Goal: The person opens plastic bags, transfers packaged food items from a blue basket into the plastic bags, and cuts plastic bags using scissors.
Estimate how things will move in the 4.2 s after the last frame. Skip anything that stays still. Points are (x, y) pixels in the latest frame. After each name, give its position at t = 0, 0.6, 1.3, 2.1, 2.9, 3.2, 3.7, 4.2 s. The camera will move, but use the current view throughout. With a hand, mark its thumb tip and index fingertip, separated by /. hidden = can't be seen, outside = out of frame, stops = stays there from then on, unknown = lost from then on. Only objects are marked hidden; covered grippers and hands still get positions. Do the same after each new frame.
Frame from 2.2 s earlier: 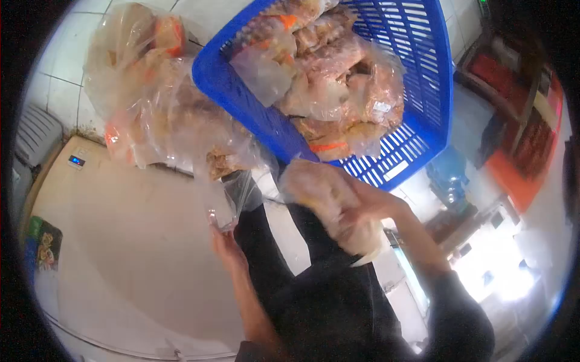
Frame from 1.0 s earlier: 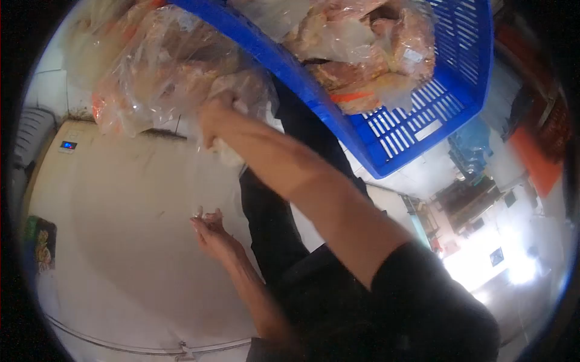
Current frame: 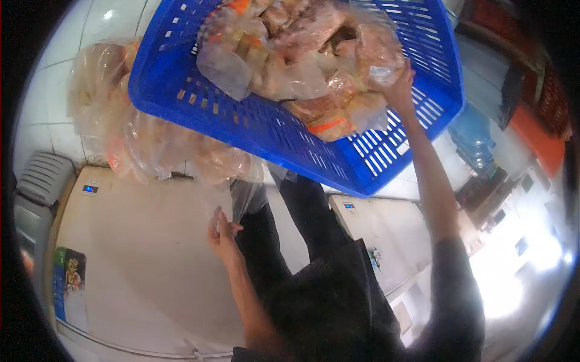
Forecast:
large clear plastic bag of meat packs: (227, 172) (226, 172) (224, 155) (217, 163) (217, 169) (215, 164) (213, 158) (217, 154)
pink meat pack with white label: (378, 56) (403, 89) (211, 180) (207, 156) (211, 158) (205, 155) (192, 160) (197, 157)
flat brownish meat pack: (313, 107) (313, 107) (313, 107) (313, 107) (319, 111) (340, 160) (227, 217) (200, 185)
left hand: (221, 214)/(220, 207) (206, 218)/(206, 206) (201, 232)/(201, 218) (197, 231)/(195, 218) (201, 222)/(199, 208) (194, 225)/(193, 210) (195, 228)/(195, 213) (191, 224)/(196, 213)
right hand: (375, 78)/(409, 58) (404, 112)/(388, 103) (202, 207)/(192, 186) (211, 215)/(202, 204) (327, 127)/(329, 116) (365, 188)/(373, 169) (249, 233)/(253, 215) (235, 166)/(245, 145)

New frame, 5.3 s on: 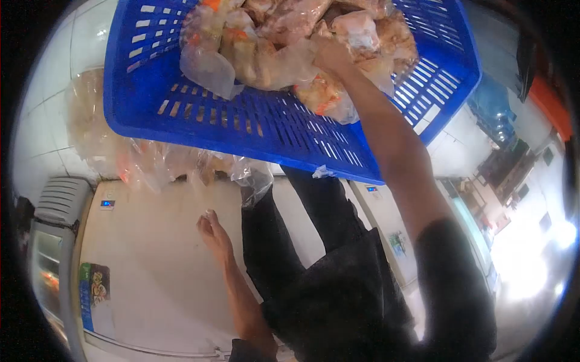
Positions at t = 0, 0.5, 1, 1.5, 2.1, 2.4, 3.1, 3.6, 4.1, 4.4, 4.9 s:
brown meat pack with white label: (326, 45) (388, 83) (380, 122) (166, 166) (179, 154) (169, 134) (163, 129) stops
left hand: (213, 212)/(208, 216) (201, 227)/(181, 229) (164, 200)/(139, 212) (137, 193)/(139, 190) (131, 204)/(133, 193) (131, 199)/(133, 189) (131, 258)/(122, 248) outside outside outside unknown
right hand: (312, 62)/(314, 40) (414, 104)/(402, 95) (467, 182)/(442, 150) (155, 216)/(166, 203) (148, 179)/(156, 169) (161, 172)/(155, 157) (194, 217)/(195, 206) (242, 311)/(235, 294) outside outside unknown

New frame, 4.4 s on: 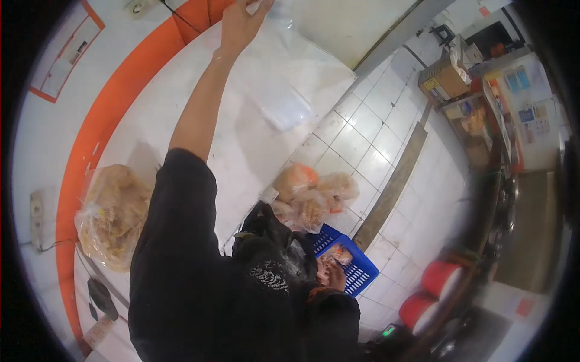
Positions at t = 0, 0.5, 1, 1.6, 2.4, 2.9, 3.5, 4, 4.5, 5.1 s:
clear plastic bag: (279, 27) (434, 214) (424, 302) (399, 332) (391, 309) (381, 295) (371, 268) (366, 270) (370, 279) (358, 275)
left hand: (269, 2)/outside (424, 197)/(424, 193) (408, 238)/(409, 238) (401, 305)/(406, 299) (372, 278)/(370, 275) (375, 271)/(368, 271) (361, 233)/(361, 227) (347, 225)/(352, 213) (367, 240)/(378, 233) (345, 250)/(357, 246)
right hand: (331, 269)/(333, 263) (415, 230)/(435, 216) (444, 304)/(446, 296) (411, 354)/(414, 344) (403, 312)/(412, 315) (373, 289)/(371, 284) (367, 282)/(367, 280) (368, 284)/(378, 287) (367, 286)/(372, 285) (352, 277)/(353, 277)

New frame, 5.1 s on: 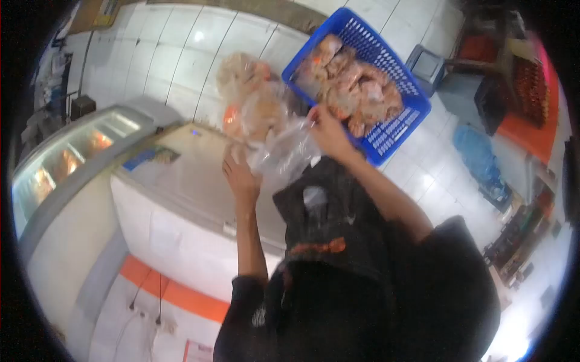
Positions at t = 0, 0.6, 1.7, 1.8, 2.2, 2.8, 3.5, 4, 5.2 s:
clear plastic bag: (285, 149) (284, 129) (296, 109) (296, 109) hidden hidden hidden hidden (290, 116)
orange-printed chicken pack: (311, 74) (311, 76) (337, 118) (330, 125) (323, 127) (309, 127) (303, 129) (295, 130) (302, 154)
left hand: (252, 166)/(242, 151) (263, 153)/(257, 149) (309, 117)/(313, 116) (311, 118)/(314, 117) (313, 130)/(311, 124) (304, 132)/(299, 127) (301, 134)/(294, 130) (300, 137)/(293, 133) (285, 155)/(284, 144)
right hand: (307, 127)/(311, 117) (306, 90)/(315, 79) (349, 99)/(350, 100) (344, 100)/(345, 101) (334, 90)/(332, 89) (304, 86)/(303, 84) (294, 87)/(292, 83) (297, 92)/(295, 87) (308, 134)/(300, 134)

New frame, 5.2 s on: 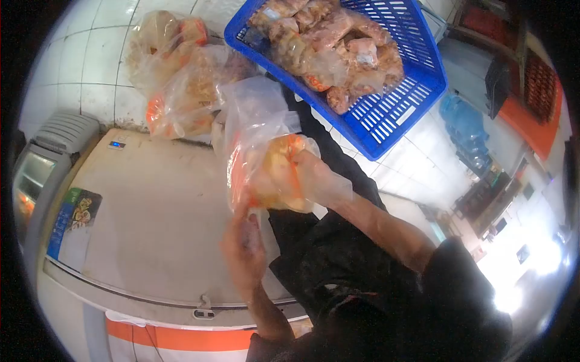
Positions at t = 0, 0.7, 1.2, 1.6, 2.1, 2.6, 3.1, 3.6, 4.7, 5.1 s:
clear plastic bag: (254, 127) (261, 137) (267, 141) (275, 150) (276, 160) (275, 153) (257, 153) hidden (229, 170) (238, 161)
orange-printed chicken pack: (276, 172) (262, 149) (263, 132) (262, 133) (261, 133) (262, 125) hidden hidden hidden hidden
orange-printed chicken pack: (304, 56) (304, 56) (304, 56) (304, 56) (295, 49) (312, 54) (316, 157) (251, 167) (301, 175) (272, 212)
left hand: (259, 222)/(252, 199) (240, 221)/(232, 222) (287, 227)/(287, 223) (264, 195)/(259, 197) (249, 187)/(254, 189) (249, 182)/(239, 172) (304, 185)/(298, 150) (289, 199)/(267, 164) (232, 196)/(232, 191) (226, 213)/(227, 201)
right hand: (293, 154)/(275, 152) (290, 162)/(287, 150) (276, 156)/(272, 143) (373, 133)/(423, 100) (297, 62)/(312, 36) (317, 65)/(326, 53) (368, 151)/(338, 125) (318, 172)/(365, 90) (331, 139)/(317, 129) (285, 201)/(275, 197)

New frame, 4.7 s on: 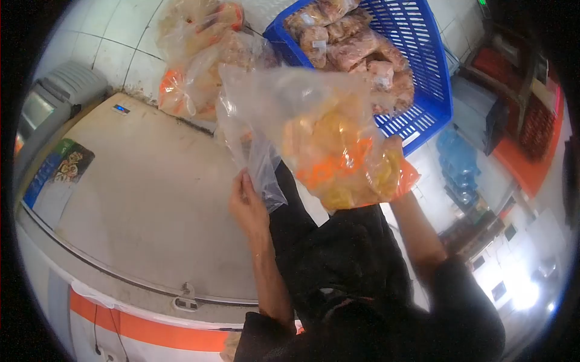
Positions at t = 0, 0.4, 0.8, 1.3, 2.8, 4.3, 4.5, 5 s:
clear plastic bag: (249, 149) (264, 140) (264, 140) (296, 122) (269, 130) (255, 140) (253, 138) (265, 129)
orange-printed chicken pack: (344, 154) (296, 194) (283, 162) (290, 114) hidden hidden hidden hidden
orange-printed chicken pack: (343, 85) (343, 85) (343, 85) (343, 85) (368, 139) (249, 129) stops
left hand: (248, 175)/(246, 172) (240, 191)/(242, 180) (296, 203)/(294, 186) (280, 161)/(279, 155) (251, 149)/(249, 143) (223, 197)/(217, 189) (221, 200)/(220, 194) (249, 172)/(233, 168)
right hand: (363, 135)/(347, 125) (304, 189)/(292, 185) (286, 141)/(272, 144) (346, 122)/(331, 120) (414, 163)/(405, 155) (307, 128)/(316, 122) (303, 159)/(304, 156) (344, 87)/(348, 86)

